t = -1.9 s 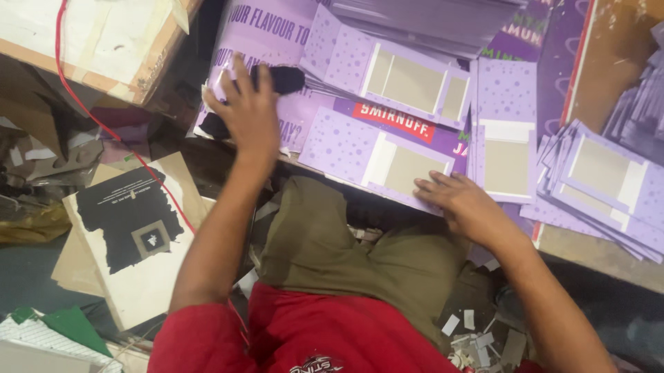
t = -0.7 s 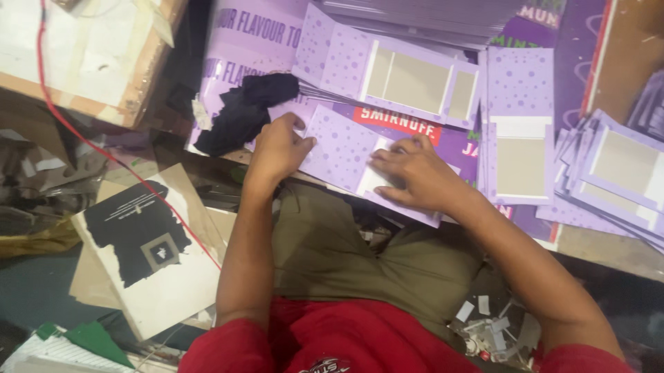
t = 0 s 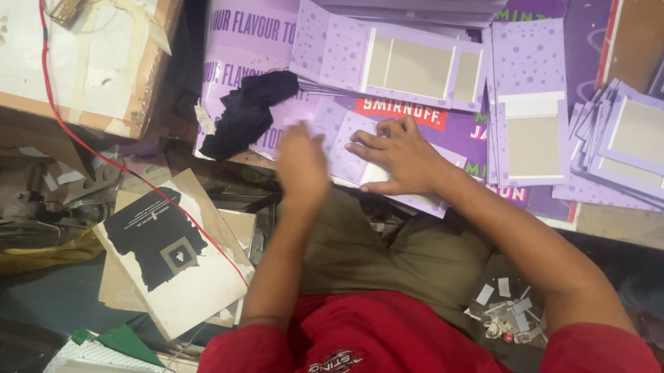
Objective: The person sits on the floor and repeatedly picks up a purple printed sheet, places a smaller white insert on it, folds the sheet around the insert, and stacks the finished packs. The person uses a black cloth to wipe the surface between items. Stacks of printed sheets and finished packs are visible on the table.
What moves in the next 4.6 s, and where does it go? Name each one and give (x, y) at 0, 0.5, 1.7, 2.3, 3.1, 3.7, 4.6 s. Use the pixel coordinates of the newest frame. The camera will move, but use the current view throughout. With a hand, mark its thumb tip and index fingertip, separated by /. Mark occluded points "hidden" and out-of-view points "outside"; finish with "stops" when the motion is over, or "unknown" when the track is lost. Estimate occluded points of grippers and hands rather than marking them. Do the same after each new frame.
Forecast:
black cloth: (245, 113) (245, 113) (245, 113) (245, 113) (238, 108) (304, 127) (252, 123)
purple dotted sheet: (382, 163) (387, 163) (384, 51) (382, 59) stops
purple dotted sheet: (530, 102) (530, 102) (525, 95) (567, 93) (381, 149) (385, 148) (370, 151)
left hand: (325, 141)/(313, 128) (347, 154)/(344, 134) (317, 63)/(296, 47) (327, 72)/(310, 52) (259, 108)/(240, 81) (324, 122)/(322, 102) (347, 139)/(310, 116)
right hand: (365, 189)/(350, 144) (370, 195)/(356, 148) (495, 149)/(550, 87) (577, 126)/(604, 83) (394, 203)/(379, 166) (401, 195)/(391, 166) (385, 195)/(371, 151)

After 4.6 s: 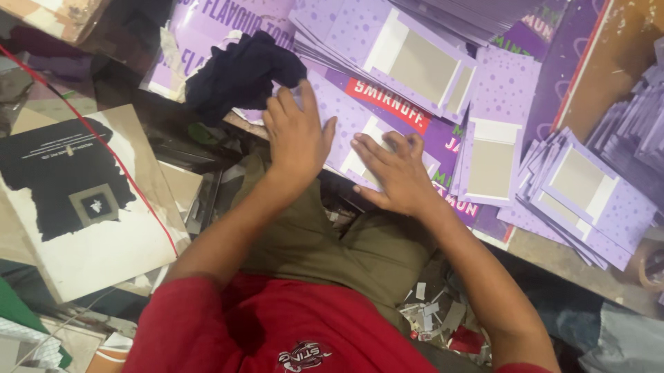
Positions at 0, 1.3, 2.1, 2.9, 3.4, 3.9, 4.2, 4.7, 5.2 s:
black cloth: (243, 75) (243, 75) (243, 75) (243, 75) (243, 75) (243, 75) (243, 75) (258, 65) (349, 157)
purple dotted sheet: (358, 140) (382, 157) (376, 141) (394, 46) (389, 30) (390, 40) stops
purple dotted sheet: (498, 126) (498, 126) (498, 126) (507, 132) (506, 129) (501, 138) (546, 139) (379, 155) (370, 156)
left hand: (333, 120)/(301, 84) (360, 144)/(357, 118) (315, 105)/(312, 103) (320, 1)/outside (316, 0)/outside (335, 20)/outside (335, 18)/outside (298, 53)/(282, 26) (375, 150)/(378, 134)
right hand: (357, 188)/(356, 140) (369, 192)/(370, 147) (350, 189)/(345, 138) (461, 161)/(523, 142) (451, 163)/(515, 121) (477, 163)/(519, 136) (529, 162)/(522, 150) (374, 212)/(378, 150) (372, 211)/(382, 162)

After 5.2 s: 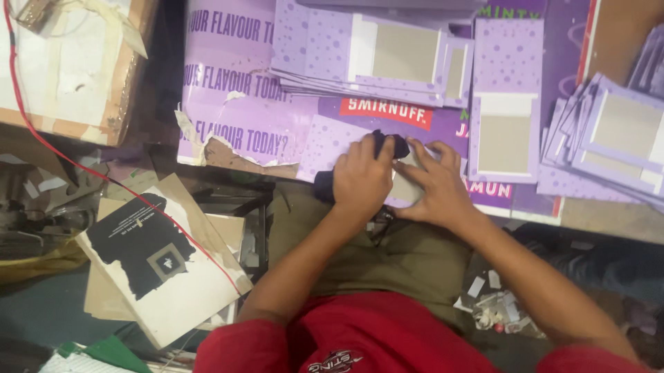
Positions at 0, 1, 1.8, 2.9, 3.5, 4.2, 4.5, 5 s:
black cloth: (358, 168) (253, 128) stops
purple dotted sheet: (376, 163) (369, 153) (365, 149) (372, 153) (382, 154) (358, 51) (369, 52) (369, 52)
left hand: (383, 154)/(381, 139) (329, 137)/(298, 110) (316, 155)/(302, 142) (309, 156)/(324, 126) (329, 147)/(327, 129) (281, 46)/(281, 44) (264, 59)/(266, 40) (318, 96)/(314, 56)
right hand: (398, 212)/(394, 163) (381, 204)/(366, 165) (376, 199)/(361, 159) (381, 193)/(351, 165) (408, 150)/(395, 137) (364, 100)/(346, 78) (423, 137)/(459, 96) (473, 166)/(524, 122)

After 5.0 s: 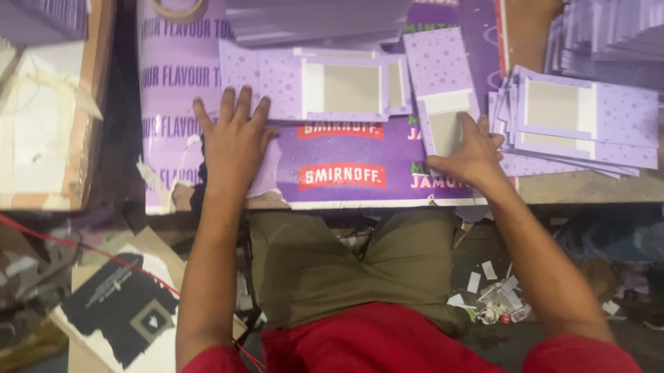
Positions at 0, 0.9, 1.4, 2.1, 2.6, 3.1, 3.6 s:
purple dotted sheet: (444, 98) (443, 111) (473, 147) (466, 140) (464, 137) (465, 132) (508, 130)
purple dotted sheet: hidden hidden hidden (459, 139) (455, 138) (456, 133) (450, 113)
left hand: (276, 132)/(265, 99) (283, 129)/(272, 99) (376, 170)/(372, 154) (464, 180)/(455, 157) (457, 162)/(436, 127) (462, 124)/(444, 88) (458, 102)/(451, 72)
right hand: (432, 166)/(465, 118) (424, 163)/(473, 116) (480, 191)/(471, 158) (469, 196)/(462, 160) (461, 186)/(463, 158) (460, 182)/(465, 153) (492, 194)/(496, 150)

